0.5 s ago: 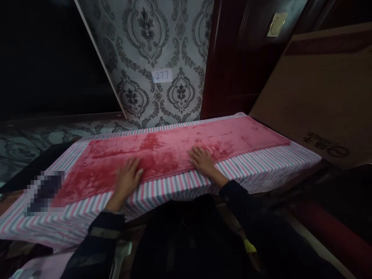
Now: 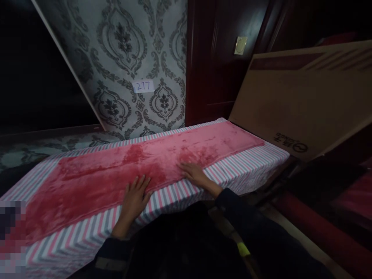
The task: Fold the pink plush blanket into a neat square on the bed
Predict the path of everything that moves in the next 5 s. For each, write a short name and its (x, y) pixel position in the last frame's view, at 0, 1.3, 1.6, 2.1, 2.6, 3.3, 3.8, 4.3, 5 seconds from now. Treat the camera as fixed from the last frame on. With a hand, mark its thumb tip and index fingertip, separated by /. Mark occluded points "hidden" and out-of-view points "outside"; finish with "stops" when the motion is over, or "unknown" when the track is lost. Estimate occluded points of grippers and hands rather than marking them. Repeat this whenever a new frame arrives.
pink plush blanket: (160, 159) (166, 161) (166, 161) (170, 160) (168, 162) (166, 162) (166, 160) (168, 159) (172, 161)
left hand: (149, 190)/(149, 178) (148, 193)/(151, 184) (148, 197)/(152, 187) (152, 201)/(148, 187) (110, 204)/(102, 194) (75, 220)/(67, 212) (43, 228)/(36, 221) (26, 213)/(25, 215) (104, 163)/(103, 165)
right hand: (182, 172)/(178, 165) (175, 177)/(172, 169) (172, 176)/(168, 171) (157, 192)/(153, 182) (160, 192)/(155, 184) (161, 192)/(156, 184) (160, 192)/(156, 184) (160, 192)/(155, 184) (158, 192)/(153, 184)

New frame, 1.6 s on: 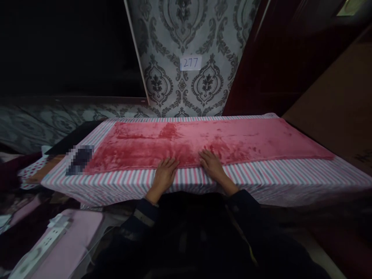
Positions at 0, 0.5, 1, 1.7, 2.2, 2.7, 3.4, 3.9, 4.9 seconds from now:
pink plush blanket: (196, 143) (200, 143) (199, 145) (197, 143) (196, 142) (197, 142) (204, 144) (210, 144) (211, 138)
left hand: (175, 169)/(179, 162) (178, 173)/(176, 161) (145, 164)/(140, 155) (121, 167)/(117, 160) (104, 164)/(100, 159) (96, 152)/(95, 153) (146, 130)/(144, 131) (175, 162)/(175, 154) (171, 167)/(178, 153)
right hand: (199, 158)/(196, 153) (182, 167)/(180, 159) (185, 169)/(181, 161) (185, 169)/(182, 161) (185, 169)/(182, 161) (184, 169)/(181, 161) (183, 168)/(179, 160) (183, 167)/(180, 159) (178, 130)/(175, 120)

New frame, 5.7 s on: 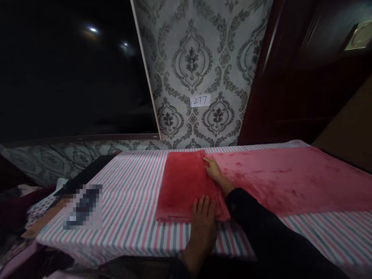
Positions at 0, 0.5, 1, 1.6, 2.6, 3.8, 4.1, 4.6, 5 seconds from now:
pink plush blanket: (238, 177) (241, 184) (243, 184) (243, 185) (242, 186) (244, 184) (242, 183) (241, 183) (237, 182)
left hand: (208, 217)/(214, 201) (192, 207)/(196, 192) (183, 210)/(181, 198) (184, 212)/(186, 200) (186, 215)/(191, 203) (188, 204)/(191, 200) (188, 215)/(193, 205) (206, 218)/(209, 202) (200, 216)/(208, 208)
right hand: (205, 167)/(200, 159) (217, 192)/(214, 177) (225, 201)/(222, 203) (224, 203)/(226, 209) (222, 214)/(214, 196) (227, 202)/(220, 201) (231, 212)/(223, 210) (225, 215)/(219, 212) (203, 195)/(200, 181)

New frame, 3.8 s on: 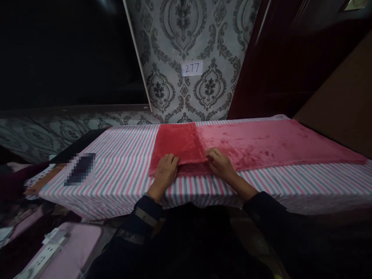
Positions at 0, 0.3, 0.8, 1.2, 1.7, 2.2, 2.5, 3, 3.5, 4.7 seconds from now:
pink plush blanket: (224, 145) (223, 145) (221, 145) (219, 145) (217, 144) (218, 145) (217, 143) (217, 146) (217, 147) (225, 144)
left hand: (175, 164)/(178, 162) (175, 172)/(180, 165) (190, 174)/(194, 163) (184, 171)/(192, 166) (171, 165)/(171, 155) (173, 166)/(174, 157) (161, 153)/(167, 151) (169, 140)/(170, 135) stops
right hand: (208, 160)/(202, 160) (211, 169)/(205, 168) (205, 170)/(201, 170) (189, 158)/(187, 148) (192, 158)/(192, 149) (181, 149)/(186, 140) (184, 148)/(186, 142) (175, 136)/(175, 130) (185, 133)/(189, 129) (190, 137)/(191, 132)

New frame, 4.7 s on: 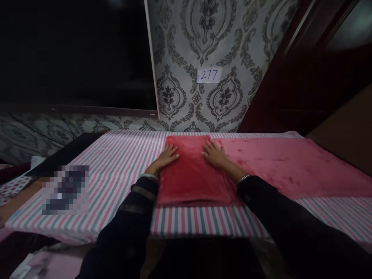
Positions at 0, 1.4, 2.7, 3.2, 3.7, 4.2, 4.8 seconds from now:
pink plush blanket: (244, 164) (245, 166) (224, 153) (213, 172) (210, 168) (209, 169) (208, 166)
left hand: (178, 155)/(177, 148) (171, 166)/(171, 163) (149, 118)/(150, 111) (143, 156)/(140, 146) (141, 157)/(141, 143) (172, 152)/(169, 145) (192, 159)/(188, 151)
right hand: (202, 152)/(202, 145) (193, 193)/(183, 175) (176, 167)/(169, 143) (151, 206)/(151, 187) (190, 176)/(189, 163) (223, 177)/(224, 167) (297, 166)/(297, 156)

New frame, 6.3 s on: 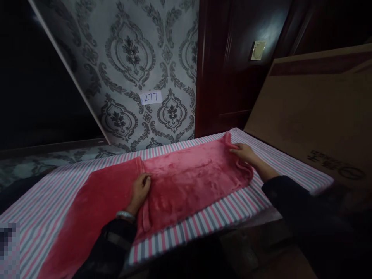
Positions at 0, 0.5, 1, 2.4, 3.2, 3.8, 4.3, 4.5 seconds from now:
pink plush blanket: (166, 188) (156, 191) (156, 192) (159, 190) (156, 190) (154, 192) stops
left hand: (149, 178)/(153, 177) (150, 179)/(154, 178) (159, 172)/(158, 172) (168, 152)/(162, 148) (164, 157)/(162, 153) (178, 162)/(171, 155) (173, 161)/(170, 155) (169, 162)/(169, 153)
right hand: (231, 152)/(229, 151) (190, 200)/(183, 188) (188, 204)/(177, 194) (198, 186)/(196, 176) (181, 216)/(174, 210) (191, 164)/(191, 157) (195, 164)/(196, 157) (182, 163)/(178, 156)

